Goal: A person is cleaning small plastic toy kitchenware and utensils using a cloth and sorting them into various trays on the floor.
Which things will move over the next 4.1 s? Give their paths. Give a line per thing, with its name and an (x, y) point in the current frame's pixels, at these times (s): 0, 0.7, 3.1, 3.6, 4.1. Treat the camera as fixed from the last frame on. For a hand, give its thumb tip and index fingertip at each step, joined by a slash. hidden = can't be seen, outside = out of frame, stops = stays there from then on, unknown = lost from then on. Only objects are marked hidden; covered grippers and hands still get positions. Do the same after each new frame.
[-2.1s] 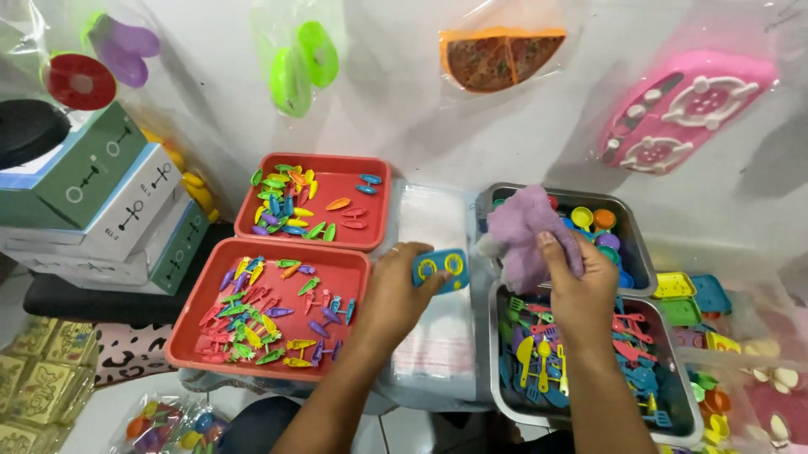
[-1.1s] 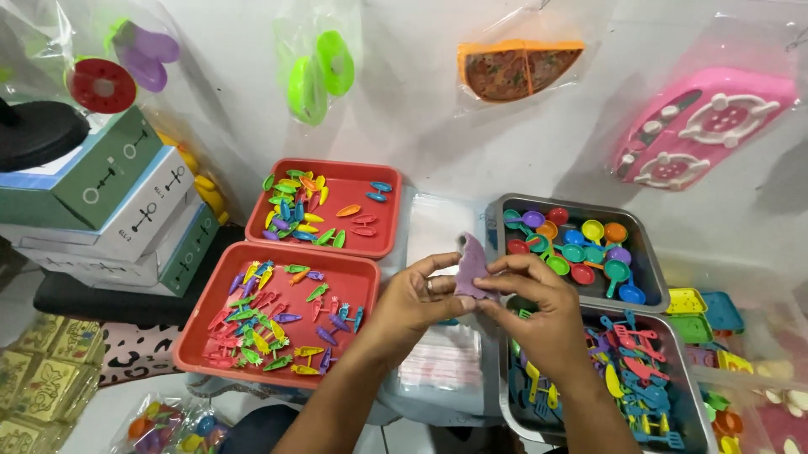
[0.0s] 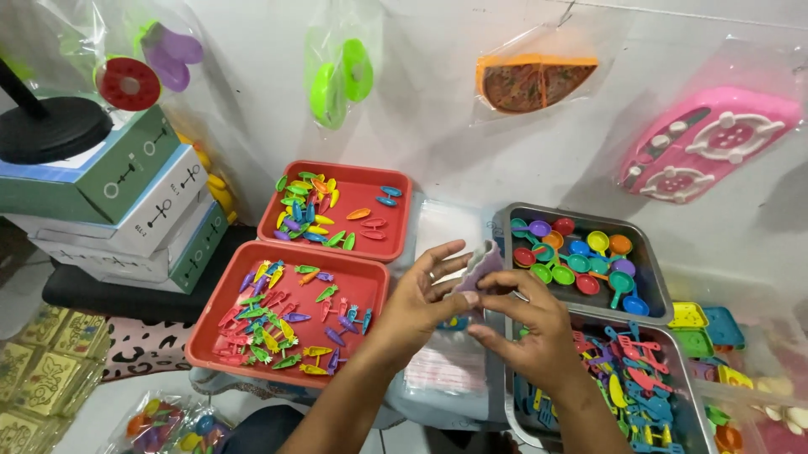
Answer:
purple and grey cloth: (481, 270) (467, 309) hidden (397, 275) (386, 265)
left hand: (466, 300)/(463, 245) (455, 313)/(477, 247) unknown
right hand: (471, 328)/(474, 306) (494, 318)/(493, 270) (708, 450)/outside (672, 407)/(681, 416) (690, 420)/(699, 423)

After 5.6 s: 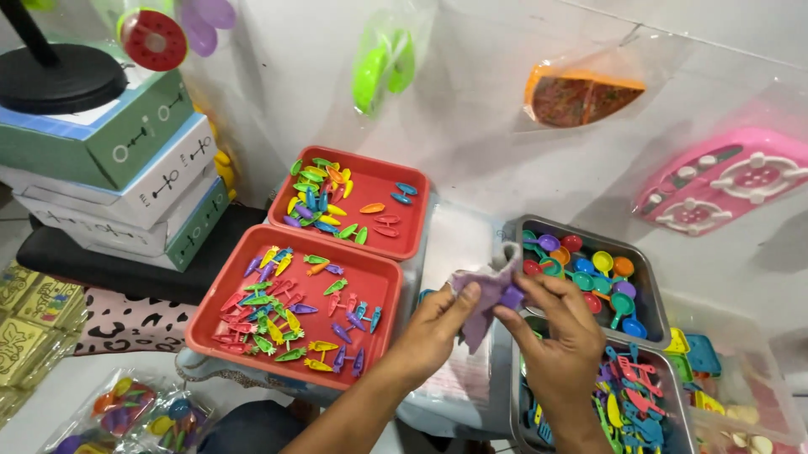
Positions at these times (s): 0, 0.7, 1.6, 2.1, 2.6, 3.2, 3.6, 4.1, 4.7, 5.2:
purple and grey cloth: (485, 295) (516, 287) (496, 301) (495, 342) (490, 330) (491, 341) (490, 328) (443, 283) (377, 228) (366, 228)
blue toy stove with yellow burners: (428, 299) (428, 299) (428, 299) (428, 299) (428, 299) (428, 299) (428, 299) (428, 299) (449, 311) (459, 291)
small purple toy pot: (511, 298) (536, 312) (524, 299) (518, 323) (502, 319) (505, 336) (496, 327) (515, 299) (461, 310) (473, 292)
left hand: (469, 290)/(488, 315) (534, 327)/(532, 305) (483, 290)/(496, 323) (491, 309)/(508, 306) (471, 300)/(480, 321) (482, 296)/(480, 337) (485, 298)/(497, 336) (418, 262)/(430, 273) (361, 216)/(374, 232) (355, 215)/(362, 225)
right hand: (494, 315)/(517, 278) (533, 330)/(545, 291) (519, 326)/(545, 298) (502, 352)/(513, 302) (497, 345)/(499, 305) (497, 373)/(508, 322) (482, 353)/(508, 314) (508, 320)/(530, 289) (448, 339)/(445, 290) (463, 320)/(454, 276)

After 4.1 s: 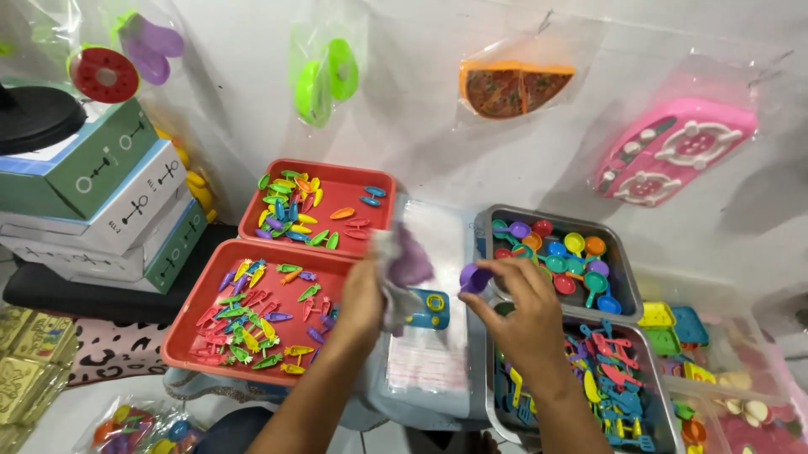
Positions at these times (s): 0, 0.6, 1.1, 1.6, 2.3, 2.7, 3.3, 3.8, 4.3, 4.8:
purple and grey cloth: (401, 271) (328, 224) (317, 225) (333, 230) (362, 238) (366, 238) (443, 293) (436, 282) (444, 299) (461, 321)
blue toy stove with yellow burners: (425, 308) (381, 302) (400, 283) (411, 252) (430, 251) stops
small purple toy pot: (473, 279) (430, 297) (442, 278) (432, 255) (427, 272) stops
green toy frying pan: (542, 270) (542, 270) (542, 270) (542, 270) (542, 270) (521, 267) (481, 290) (504, 276) (470, 272) hidden
left hand: (372, 252)/(391, 263) (311, 214)/(326, 228) (303, 214)/(314, 223) (323, 225)/(326, 230) (344, 225)/(355, 227) (360, 221)/(361, 227) (447, 288)/(443, 297) (436, 281)/(443, 279) (426, 301)/(437, 305) (433, 312)/(451, 279)
right hand: (460, 298)/(477, 266) (413, 324)/(408, 278) (429, 306)/(417, 264) (422, 279)/(415, 219) (576, 280)/(573, 263) (538, 284)/(544, 278) (481, 300)/(478, 296) (489, 293)/(493, 279) (484, 294)/(505, 264) (479, 314)/(465, 296)

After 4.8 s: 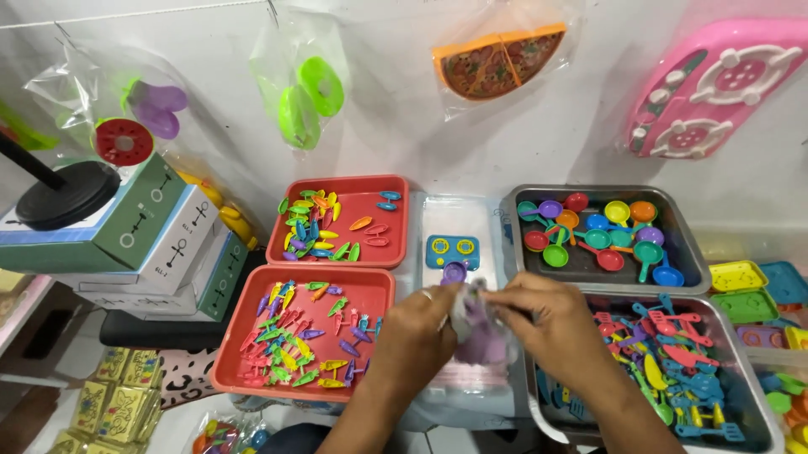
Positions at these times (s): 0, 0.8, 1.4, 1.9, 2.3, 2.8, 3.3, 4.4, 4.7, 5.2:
purple and grey cloth: (477, 325) (447, 308) (469, 323) (461, 301) (448, 310) (453, 310) (469, 316) (392, 284) (348, 285) (353, 257)
green toy frying pan: hidden hidden (465, 284) (458, 285) (452, 286) (461, 288) (469, 289) (543, 266) (491, 280) (430, 250)
left hand: (448, 318)/(460, 282) (443, 297)/(436, 271) (455, 303)/(468, 292) (464, 320)/(479, 297) (446, 308)/(440, 275) (454, 293)/(463, 276) (463, 315)/(474, 279) (375, 267)/(388, 265) (285, 253)/(337, 243) (329, 249)/(343, 241)
right hand: (498, 315)/(479, 298) (483, 320)/(468, 298) (493, 349)/(483, 306) (484, 331)/(479, 328) (480, 330)/(463, 299) (483, 329)/(468, 308) (480, 320)/(478, 307) (559, 258)/(552, 249) (502, 272)/(502, 266) (451, 233)/(455, 234)

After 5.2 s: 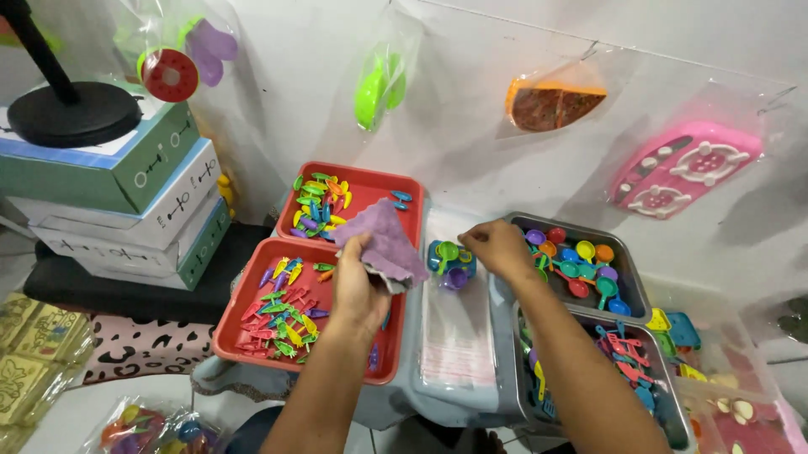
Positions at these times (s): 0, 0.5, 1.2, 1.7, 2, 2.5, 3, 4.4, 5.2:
purple and grey cloth: (383, 245) (419, 253) (434, 260) (439, 264) (446, 268) (457, 275) (474, 283) (504, 335) (494, 326)
red toy cutlery set: hidden hidden hidden (577, 319) (572, 324) (588, 308) (488, 304) (530, 337) (521, 329)
left hand: (366, 232)/(370, 228) (406, 230)/(413, 234) (425, 237)/(424, 238) (431, 252)/(430, 248) (443, 257)/(436, 252) (452, 263)/(454, 260) (478, 283)/(475, 288) (498, 319)/(509, 315) (499, 312)/(504, 303)
right hand: (467, 241)/(467, 243) (630, 272)/(607, 277) (560, 348)/(566, 339) (597, 328)/(593, 318) (603, 329)/(594, 321) (615, 312)/(604, 305) (510, 297)/(510, 276) (523, 313)/(512, 296) (523, 299)/(521, 295)

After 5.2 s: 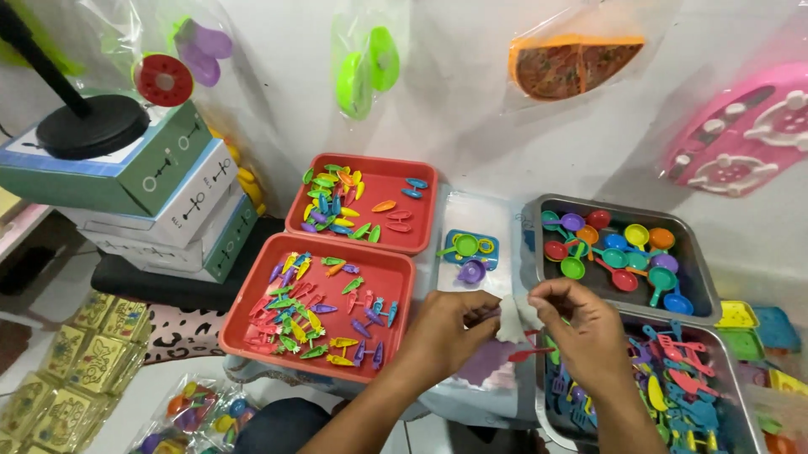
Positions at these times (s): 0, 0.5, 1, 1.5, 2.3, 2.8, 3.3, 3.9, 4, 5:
purple and grey cloth: (495, 338) (497, 337) (487, 320) (490, 320) (478, 311) (486, 316) (483, 310) (453, 286) (464, 289) (491, 315)
red toy cutlery set: (526, 343) (528, 340) (522, 333) (536, 303) (510, 303) (517, 303) (515, 302) (531, 276) (541, 267) (515, 278)
left hand: (496, 325)/(505, 313) (493, 324)/(499, 319) (485, 302)/(492, 294) (481, 305)/(493, 287) (475, 296)/(486, 282) (492, 306)/(499, 290) (490, 304)/(497, 293) (446, 269)/(457, 264) (450, 268)/(464, 277) (488, 307)/(500, 300)
right hand: (534, 306)/(532, 301) (534, 308)/(530, 304) (532, 310)/(528, 289) (560, 293)/(565, 291) (514, 317)/(508, 306) (515, 313)/(509, 304) (511, 316)/(506, 306) (557, 297)/(548, 289) (566, 290)/(558, 284) (509, 319)/(532, 271)

